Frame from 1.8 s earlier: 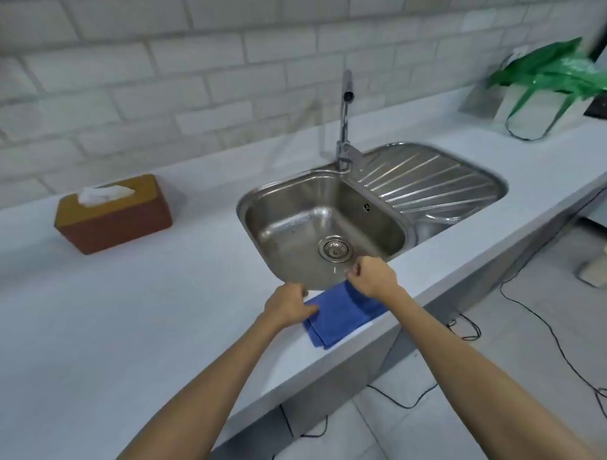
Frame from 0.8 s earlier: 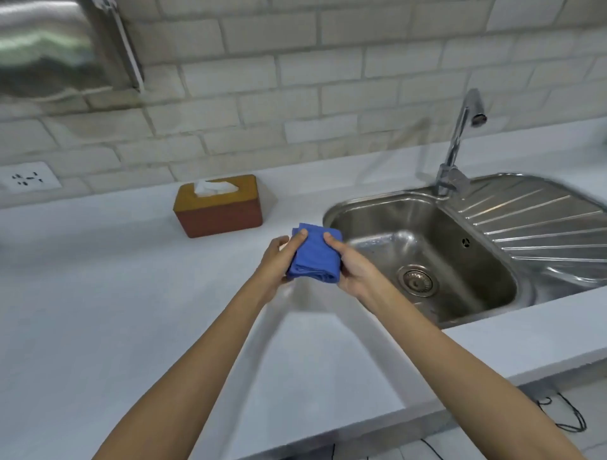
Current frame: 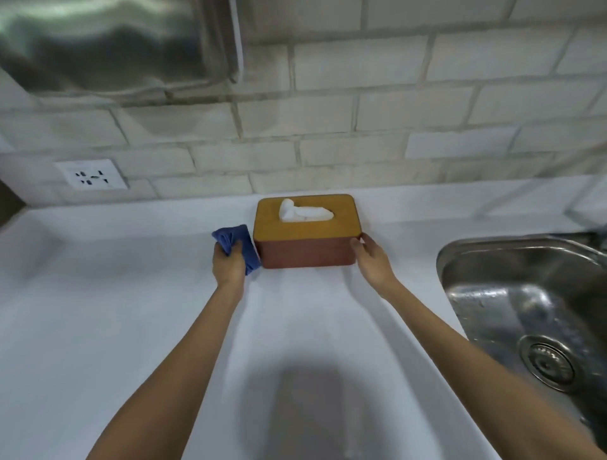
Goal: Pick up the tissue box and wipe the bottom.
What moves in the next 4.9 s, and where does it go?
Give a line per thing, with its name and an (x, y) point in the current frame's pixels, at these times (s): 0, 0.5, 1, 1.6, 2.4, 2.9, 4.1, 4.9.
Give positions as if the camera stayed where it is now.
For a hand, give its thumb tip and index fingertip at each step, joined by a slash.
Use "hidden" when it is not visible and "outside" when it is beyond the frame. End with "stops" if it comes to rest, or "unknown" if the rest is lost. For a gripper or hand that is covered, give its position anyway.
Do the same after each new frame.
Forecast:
blue rag: (238, 248) (241, 253) (239, 280) (238, 262) (259, 267) (262, 271) (270, 253) (291, 282)
reddish-brown tissue box with wooden lid: (307, 231) (311, 254) (316, 296) (316, 281) (322, 272) (317, 270) (321, 275) (320, 276)
left hand: (237, 243)/(238, 241) (244, 249)/(245, 252) (242, 260)/(237, 273) (240, 248)/(235, 260) (262, 284)/(259, 264) (269, 270)/(243, 236) (287, 261)/(278, 226) (305, 300)/(297, 270)
right hand: (353, 237)/(355, 233) (363, 260)/(364, 257) (384, 279)/(387, 264) (358, 323)/(373, 242) (361, 309)/(366, 245) (360, 308)/(366, 242) (364, 315)/(370, 246) (364, 315)/(370, 252)

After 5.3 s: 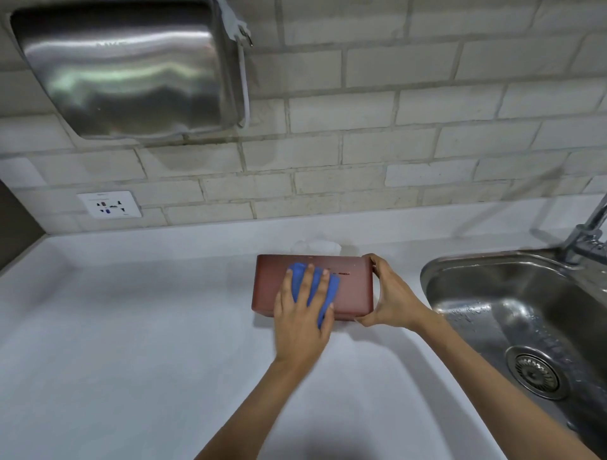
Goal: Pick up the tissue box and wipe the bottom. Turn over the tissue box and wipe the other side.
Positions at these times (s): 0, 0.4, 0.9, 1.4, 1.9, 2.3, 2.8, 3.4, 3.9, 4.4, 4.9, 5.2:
blue rag: (313, 288) (314, 268) (337, 273) (358, 269) (267, 274) (354, 280) (254, 277) (293, 331) (289, 347) (285, 327) (284, 320) (250, 318)
reddish-brown tissue box with wooden lid: (313, 286) (313, 285) (314, 286) (315, 285) (314, 286) (314, 286) (315, 292) (307, 303) (310, 309) (311, 303) (312, 304) (302, 302)
left hand: (329, 306)/(321, 282) (331, 279)/(322, 254) (353, 288)/(348, 261) (378, 284)/(369, 258) (285, 269)/(273, 250) (370, 304)/(370, 280) (262, 273)/(238, 264) (329, 304)/(279, 321) (310, 316)/(299, 327) (299, 317)/(286, 321) (319, 317)/(282, 308) (280, 311)/(266, 302)
right hand: (354, 320)/(360, 260) (354, 319)/(361, 261) (355, 319)/(363, 260) (356, 314)/(362, 267) (355, 322)/(365, 262) (356, 314)/(361, 265) (352, 331)/(363, 270) (322, 361)/(346, 306) (324, 367)/(335, 320) (334, 333)/(340, 315) (331, 327)/(343, 310) (386, 261)/(386, 263)

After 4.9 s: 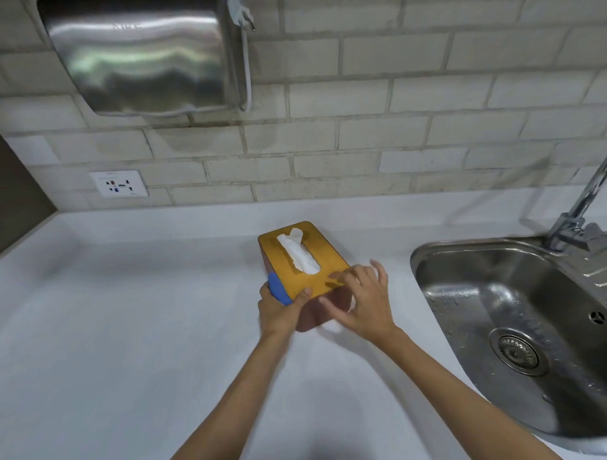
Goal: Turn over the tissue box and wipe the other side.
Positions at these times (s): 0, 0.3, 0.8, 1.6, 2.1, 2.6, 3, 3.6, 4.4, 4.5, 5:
blue rag: (279, 289) (248, 286) (223, 268) (249, 305) (251, 294) (257, 255) (267, 257) (273, 249) (273, 269) (279, 253) (283, 250)
reddish-brown tissue box with wooden lid: (305, 274) (296, 274) (289, 268) (304, 279) (320, 277) stops
left hand: (311, 286)/(278, 279) (275, 280)/(263, 274) (238, 256)/(229, 259) (243, 268)/(251, 295) (263, 243)/(248, 280) (252, 240)/(267, 250) (283, 261)/(271, 243) (287, 257)/(282, 236) (282, 295)/(279, 269) (289, 274)/(286, 250) (294, 273)/(291, 250)
right hand: (322, 293)/(333, 279) (375, 236)/(375, 239) (345, 232)/(334, 243) (358, 246)/(347, 253) (366, 237)/(370, 265) (357, 247)/(343, 256) (356, 252)/(340, 259) (358, 255)/(344, 262) stops

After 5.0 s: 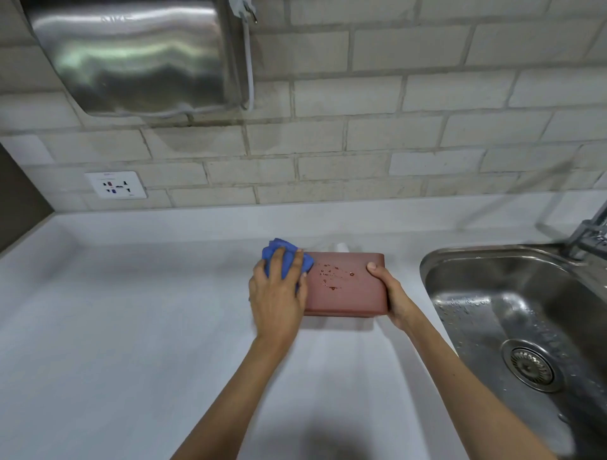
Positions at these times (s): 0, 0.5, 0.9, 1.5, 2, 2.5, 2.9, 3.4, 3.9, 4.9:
blue rag: (286, 261) (299, 259) (294, 270) (328, 260) (311, 262) (274, 257) (348, 265) (263, 264) (347, 280) (324, 351)
reddish-brown tissue box with wooden lid: (325, 284) (323, 283) (321, 283) (314, 281) (313, 278) (316, 277) (317, 271) (316, 276) (322, 269) (336, 281)
left hand: (297, 286)/(295, 261) (309, 288)/(308, 263) (301, 291)/(300, 271) (337, 288)/(335, 263) (322, 269)/(316, 254) (284, 256)/(274, 239) (361, 289)/(355, 264) (273, 264)/(266, 244) (369, 291)/(353, 265) (319, 324)/(316, 326)
right hand: (365, 265)/(352, 271) (365, 265)/(352, 272) (364, 266)/(352, 271) (361, 265)/(354, 271) (358, 268)/(359, 272) (358, 268)/(366, 263) (370, 250)/(355, 259) (366, 256)/(364, 266) (375, 257)/(372, 265) (344, 313)/(357, 294)

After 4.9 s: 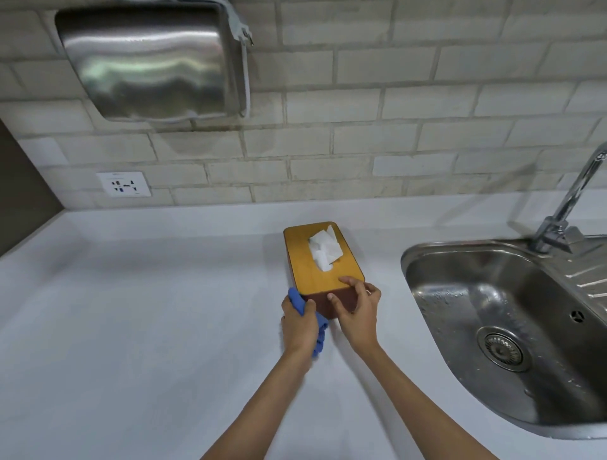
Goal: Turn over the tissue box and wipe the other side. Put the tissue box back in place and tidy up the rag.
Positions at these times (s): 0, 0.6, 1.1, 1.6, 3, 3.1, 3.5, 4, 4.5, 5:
blue rag: (309, 320) (337, 328) (361, 367) (424, 338) outside outside outside outside hidden hidden
reddish-brown tissue box with wooden lid: (323, 268) (322, 270) (322, 270) (322, 270) (322, 270) (322, 270) (322, 271) (323, 269) (304, 258) (298, 238)
left hand: (306, 302)/(304, 307) (316, 332)/(323, 305) (365, 345)/(361, 340) (384, 277)/(385, 275) outside/(528, 431) (528, 448)/(511, 410) (344, 311)/(312, 307) (318, 279)/(306, 289) (256, 239)/(249, 245) (248, 208)/(251, 218)
right hand: (329, 294)/(340, 277) (341, 320)/(333, 317) (376, 310)/(349, 335) (448, 372)/(434, 356) outside outside/(591, 394) (446, 319)/(439, 308) (367, 250)/(366, 256) (336, 246)/(344, 241) (316, 235)/(333, 230)

